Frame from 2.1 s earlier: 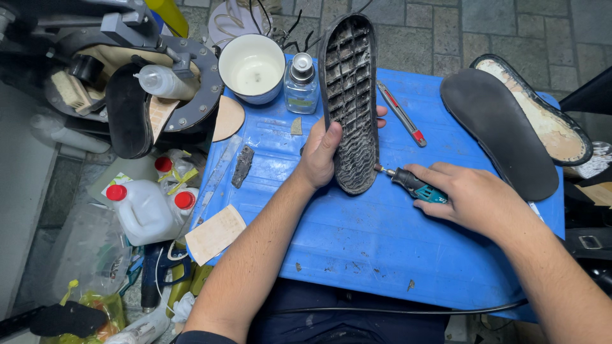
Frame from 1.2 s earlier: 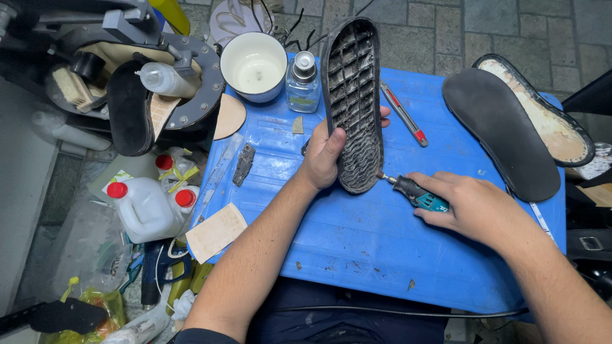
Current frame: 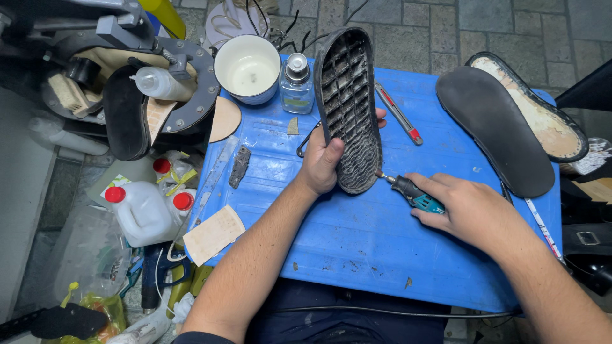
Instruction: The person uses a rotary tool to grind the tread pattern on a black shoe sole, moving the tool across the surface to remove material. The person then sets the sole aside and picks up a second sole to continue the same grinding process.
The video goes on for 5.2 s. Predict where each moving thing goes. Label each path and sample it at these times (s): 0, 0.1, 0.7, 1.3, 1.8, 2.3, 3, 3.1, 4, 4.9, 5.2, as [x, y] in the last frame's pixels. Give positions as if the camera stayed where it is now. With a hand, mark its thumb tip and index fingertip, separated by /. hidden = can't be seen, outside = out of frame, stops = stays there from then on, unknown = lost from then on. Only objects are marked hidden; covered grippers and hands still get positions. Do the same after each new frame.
black shoe sole with grid pattern: [349, 111] [350, 112] [354, 118] [353, 117] [353, 118] [353, 117] [348, 112] [349, 109] [359, 131] stops
teal and black rotary tool: [430, 204] [430, 207] [433, 200] [429, 205] [428, 204] [425, 206] [427, 216] [428, 214] [428, 221] [427, 232] [426, 232]
left hand: [338, 143]/[371, 109] [339, 144]/[369, 107] [347, 163]/[379, 118] [346, 159]/[377, 116] [344, 159]/[376, 115] [344, 163]/[374, 115] [339, 149]/[370, 111] [328, 127]/[372, 114] [344, 105]/[357, 81] [354, 112]/[348, 73] [365, 129]/[345, 74]
right hand: [410, 218]/[405, 177] [410, 219]/[404, 176] [413, 212]/[408, 170] [411, 216]/[406, 174] [409, 217]/[405, 174] [408, 219]/[404, 177] [407, 229]/[400, 183] [411, 229]/[402, 183] [413, 237]/[399, 193] [411, 248]/[394, 204] [410, 249]/[395, 203]

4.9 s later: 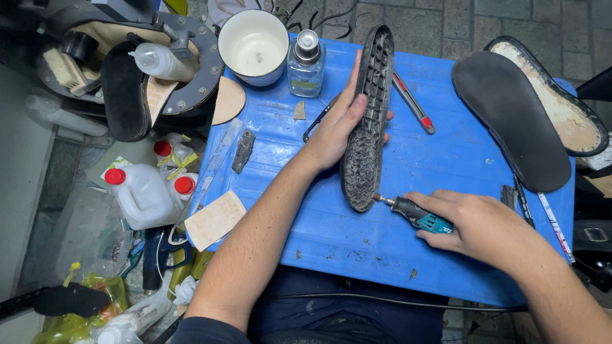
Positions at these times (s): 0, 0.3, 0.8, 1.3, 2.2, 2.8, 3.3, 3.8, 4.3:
black shoe sole with grid pattern: [369, 118] [367, 119] [366, 119] [367, 120] [356, 91] [328, 115] [350, 137] [321, 150] [309, 130]
teal and black rotary tool: [434, 224] [434, 223] [433, 225] [433, 227] [475, 200] [443, 196] [438, 197] [446, 197] [449, 195]
left hand: [364, 95]/[359, 52] [374, 114]/[355, 54] [368, 126]/[355, 52] [371, 124]/[357, 51] [358, 108]/[366, 74] [330, 105]/[360, 107] [389, 125]/[395, 123] [347, 104]/[357, 139] [353, 102]/[346, 126]
right hand: [417, 239]/[401, 194] [417, 240]/[402, 193] [416, 243]/[402, 196] [416, 243]/[401, 196] [452, 202]/[447, 154] [455, 163]/[427, 142] [448, 164]/[419, 145] [456, 164]/[433, 150] [457, 183]/[445, 150]

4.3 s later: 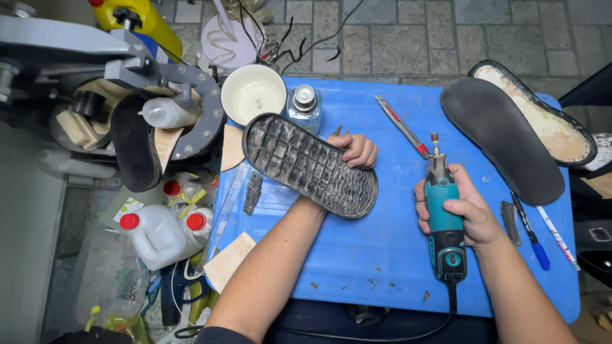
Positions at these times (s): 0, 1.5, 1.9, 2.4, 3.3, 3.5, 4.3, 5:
black shoe sole with grid pattern: [311, 166] [316, 157] [308, 158] [314, 192] [309, 195] [309, 197] [304, 184] [309, 191]
teal and black rotary tool: [444, 212] [426, 211] [425, 214] [422, 220] [424, 221] [423, 221] [425, 224] [427, 225]
left hand: [347, 138]/[343, 159] [360, 140]/[345, 163] [356, 139]/[343, 161] [356, 156]/[343, 172] [352, 160]/[340, 170] [352, 161]/[339, 171] [346, 155]/[336, 166] [353, 158]/[340, 170]
right hand: [449, 202]/[436, 169] [421, 227]/[389, 186] [422, 231]/[391, 189] [415, 239]/[392, 192] [415, 241]/[392, 195] stops

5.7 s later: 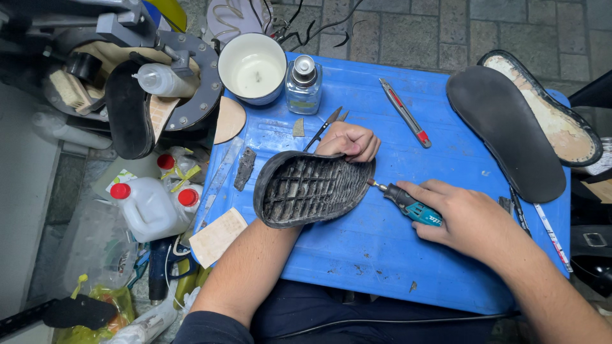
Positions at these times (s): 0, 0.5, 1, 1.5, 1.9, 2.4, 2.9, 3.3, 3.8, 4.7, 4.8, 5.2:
black shoe sole with grid pattern: [314, 187] [314, 189] [312, 187] [313, 185] [313, 185] [313, 182] [313, 189] [313, 191] [316, 197] stops

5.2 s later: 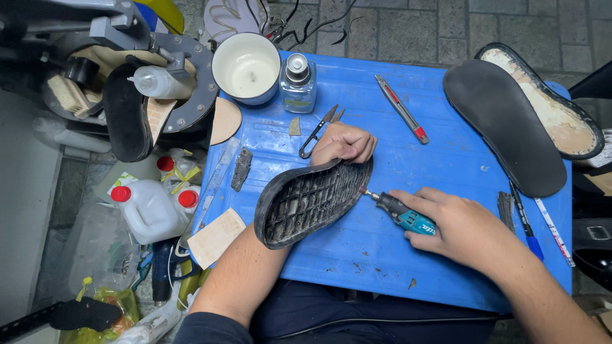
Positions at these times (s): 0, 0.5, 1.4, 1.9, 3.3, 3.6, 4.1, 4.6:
black shoe sole with grid pattern: [313, 202] [314, 203] [330, 194] [346, 198] [336, 204] stops
teal and black rotary tool: [418, 222] [418, 223] [434, 208] [433, 205] [439, 199] stops
left hand: [351, 153]/[341, 156] [351, 155]/[341, 156] [357, 143]/[361, 152] [370, 156]/[415, 119] [364, 159]/[414, 125] stops
right hand: [409, 240]/[389, 190] [409, 240]/[388, 189] [440, 189]/[414, 169] [442, 185]/[416, 165] [420, 212]/[417, 170] stops

